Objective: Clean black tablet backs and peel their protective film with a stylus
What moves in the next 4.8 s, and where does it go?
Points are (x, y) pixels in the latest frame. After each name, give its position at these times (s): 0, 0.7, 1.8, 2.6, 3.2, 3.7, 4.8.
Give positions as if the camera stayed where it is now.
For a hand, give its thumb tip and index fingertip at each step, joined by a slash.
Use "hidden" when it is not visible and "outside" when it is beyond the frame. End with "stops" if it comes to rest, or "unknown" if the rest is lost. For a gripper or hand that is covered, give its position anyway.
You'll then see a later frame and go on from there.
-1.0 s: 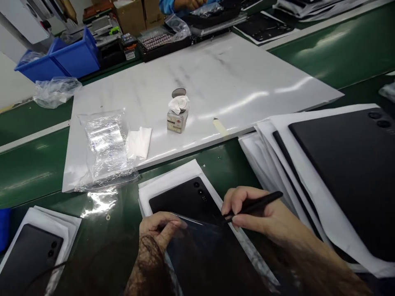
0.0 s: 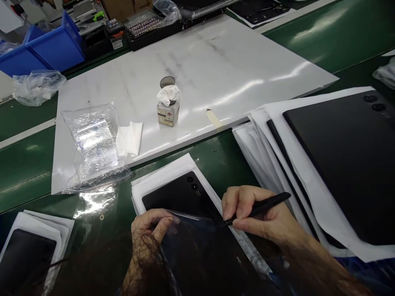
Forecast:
black stylus: (258, 208) (223, 176) (229, 176) (235, 219) (224, 208) (236, 221) (229, 186)
right hand: (226, 216)/(240, 217) (204, 174)/(213, 178) (212, 170)/(218, 174) (217, 218)/(202, 204) (191, 211)/(199, 214) (198, 217)/(208, 219) (205, 182)/(215, 186)

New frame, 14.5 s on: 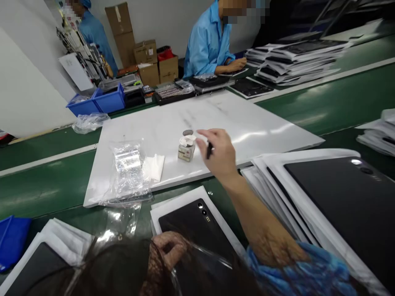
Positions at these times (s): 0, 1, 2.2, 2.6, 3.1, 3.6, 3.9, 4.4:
black stylus: (209, 150) (241, 240) (229, 204) (230, 204) (239, 204) (238, 230) (249, 236) (247, 236)
clear plastic film sheet: hidden (205, 279) (208, 270) (209, 271) (207, 271) (209, 272) stops
right hand: (198, 139)/(192, 136) (212, 242)/(221, 250) (210, 201)/(220, 207) (209, 200)/(219, 207) (219, 201)/(228, 205) (215, 240)/(227, 244) (221, 245)/(233, 250) (221, 247)/(233, 252)

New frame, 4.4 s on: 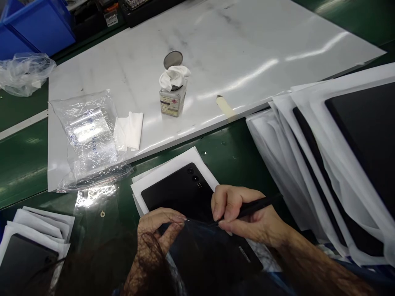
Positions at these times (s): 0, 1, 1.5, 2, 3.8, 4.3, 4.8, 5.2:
black stylus: (250, 208) (233, 173) (239, 197) (221, 185) hidden hidden (177, 86) (190, 77)
clear plastic film sheet: (199, 249) (199, 246) (199, 247) (196, 245) hidden hidden (200, 240) (200, 236)
black tablet on white sleeve: (198, 227) (198, 227) (198, 227) (198, 227) hidden (378, 149) stops
right hand: (214, 223)/(229, 227) (207, 172)/(218, 175) (211, 176)/(202, 178) (212, 169)/(193, 172) unknown

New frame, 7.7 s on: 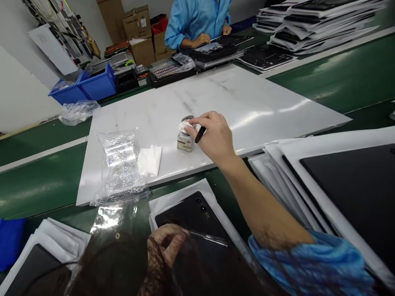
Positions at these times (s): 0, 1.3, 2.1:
black stylus: (200, 134) (258, 230) (231, 202)
clear plastic film sheet: (201, 259) (202, 267) (205, 264)
left hand: (182, 233)/(184, 238) (183, 235)/(186, 237) (190, 238)/(193, 241)
right hand: (188, 123)/(186, 123) (224, 230)/(234, 232) (206, 196)/(216, 202)

